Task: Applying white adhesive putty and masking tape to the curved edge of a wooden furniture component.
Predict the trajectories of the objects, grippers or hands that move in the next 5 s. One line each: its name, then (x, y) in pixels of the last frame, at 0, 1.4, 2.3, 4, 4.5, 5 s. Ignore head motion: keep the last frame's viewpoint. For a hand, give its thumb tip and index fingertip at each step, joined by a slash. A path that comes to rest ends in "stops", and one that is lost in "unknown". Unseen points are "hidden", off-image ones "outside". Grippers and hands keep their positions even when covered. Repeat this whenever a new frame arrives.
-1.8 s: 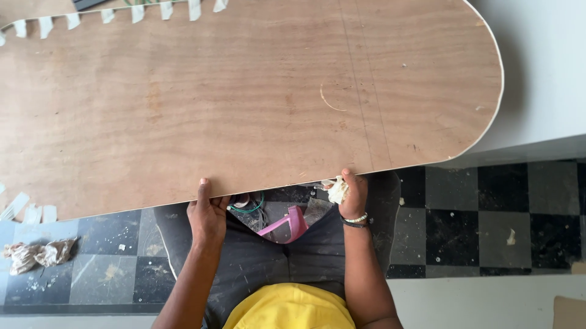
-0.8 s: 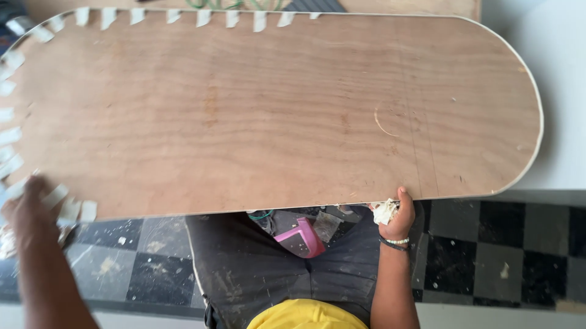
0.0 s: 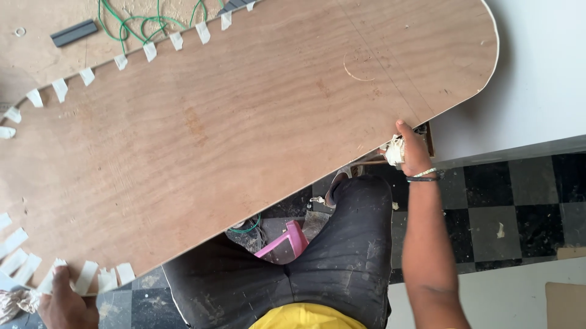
rounded plywood panel: (243, 126) (188, 160) (96, 203) (156, 154) stops
crumpled wad of masking tape: (395, 151) (222, 187) (225, 178) hidden hidden (195, 199)
masking tape strip: (86, 277) (86, 277) (86, 277) (86, 277) (120, 277) (151, 277)
left hand: (57, 267)/(70, 266) (90, 254)/(96, 255) (113, 268)/(126, 251) (177, 223)/(180, 216) (208, 193)/(209, 184) (184, 220)/(184, 213)
right hand: (404, 121)/(392, 123) (210, 169)/(211, 174) (211, 154)/(212, 161) unknown

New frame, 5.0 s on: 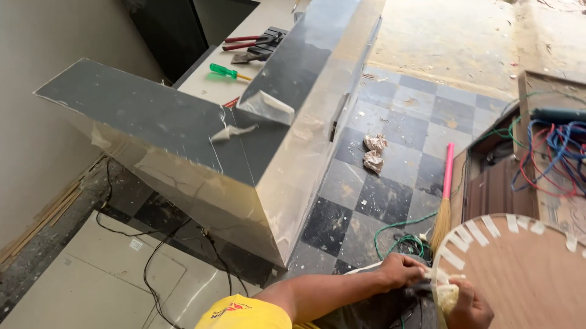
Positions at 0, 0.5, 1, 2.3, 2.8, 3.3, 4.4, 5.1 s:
crumpled wad of masking tape: (447, 296) (432, 262) (450, 270) (406, 311) (409, 313) (408, 312) (412, 310) (408, 305)
masking tape strip: (434, 273) (457, 252) (498, 238) hidden hidden hidden hidden hidden
masking tape strip: (449, 248) (449, 248) (449, 248) (449, 248) (449, 248) hidden (447, 245) (434, 247)
left hand: (425, 275)/(428, 275) (416, 252)/(418, 250) (432, 264)/(438, 257) (423, 254)/(448, 242) (436, 245)/(446, 245) (437, 244)/(439, 232) (438, 249)/(428, 248) (429, 232)/(420, 242)
right hand: (466, 288)/(453, 287) (447, 254)/(444, 252) (449, 261)/(446, 260) (422, 296)/(396, 281) (425, 296)/(400, 283) (425, 295)/(400, 282) (427, 296)/(405, 283) (420, 294)/(410, 284)

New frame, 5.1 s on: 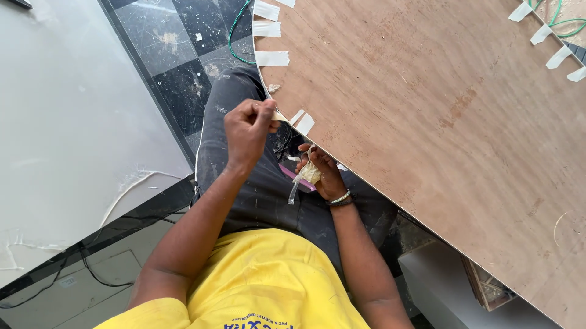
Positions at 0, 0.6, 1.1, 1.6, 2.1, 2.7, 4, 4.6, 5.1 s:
crumpled wad of masking tape: (310, 172) (307, 172) (314, 172) (321, 168) (321, 166) (306, 172) (311, 150) (299, 158) (303, 150)
masking tape strip: (279, 117) (285, 119) (288, 125) (292, 131) (288, 116) (296, 155) hidden hidden hidden
left hand: (266, 101)/(270, 116) (280, 115)/(279, 118) (287, 126)/(284, 127) (288, 135)/(292, 134) (288, 117)/(284, 115) (299, 159)/(296, 131) (300, 106)/(309, 103) (303, 108)/(309, 109) (279, 133)/(269, 117)
right hand: (312, 155)/(303, 149) (309, 154)/(299, 149) (327, 161)/(311, 153) (345, 146)/(322, 146) (343, 146)/(324, 147) (301, 158)/(295, 147) (313, 132)/(308, 135) (299, 139)/(293, 139) (308, 134)/(305, 130)

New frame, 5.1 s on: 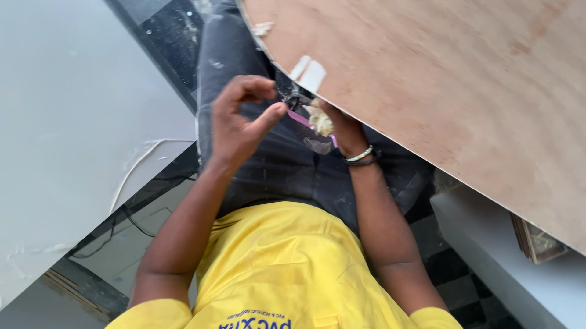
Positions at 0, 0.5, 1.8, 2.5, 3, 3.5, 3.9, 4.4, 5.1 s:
narrow torn masking tape strip: (299, 68) (299, 68) (299, 68) (299, 68) (299, 68) (299, 68) (309, 69) (320, 71) (313, 72)
left hand: (283, 104)/(270, 84) (298, 91)/(287, 9) (316, 93)/(322, 54) (313, 86)/(323, 40) (312, 87)/(321, 42) (309, 56)/(309, 43) (317, 47)/(307, 42) (314, 58)/(310, 55) (308, 70)/(311, 65)
right hand: (325, 102)/(323, 97) (314, 105)/(310, 97) (320, 106)/(313, 111) stops

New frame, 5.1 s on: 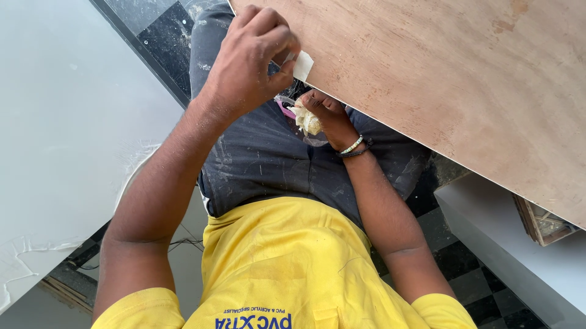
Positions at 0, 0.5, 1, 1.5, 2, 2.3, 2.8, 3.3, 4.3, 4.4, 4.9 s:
narrow torn masking tape strip: (288, 58) hidden hidden hidden (285, 58) (281, 69) (264, 74) (271, 72) (278, 71) (273, 73) (262, 75)
left hand: (287, 59)/(287, 53) (286, 50)/(289, 46) (288, 42)/(281, 36) (270, 57)/(258, 57) (272, 71)/(270, 84) (286, 77)/(276, 65) (267, 74)/(271, 80) (261, 76)/(271, 87) (286, 72)/(282, 67) (286, 72)/(281, 73) (270, 76)/(267, 73)

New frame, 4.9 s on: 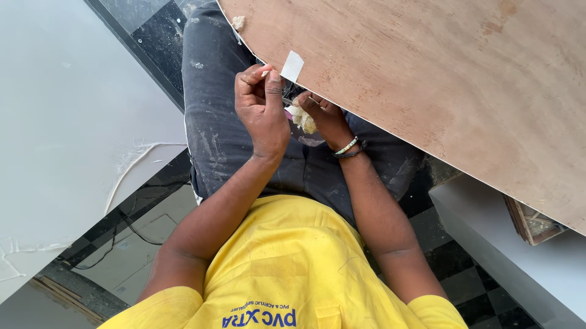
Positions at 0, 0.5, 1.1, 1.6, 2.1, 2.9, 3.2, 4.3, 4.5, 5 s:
crumpled wad of masking tape: (303, 119) (306, 118) (312, 104) (315, 108) (315, 103) (315, 105) (312, 110) stops
left hand: (273, 75)/(270, 72) (272, 69)/(281, 68) (288, 73)/(295, 80) (307, 89)/(308, 88) (297, 81)/(302, 93) (303, 90)/(300, 92) (304, 115)/(290, 112) (302, 77)/(305, 37) (299, 78)/(306, 35) (310, 54)/(306, 40)
right hand: (302, 98)/(299, 99) (304, 96)/(301, 99) (317, 88)/(316, 77) (314, 91)/(319, 80) (306, 99)/(309, 84) (306, 98)/(309, 90) (312, 96)/(313, 90) (305, 102)/(309, 96) stops

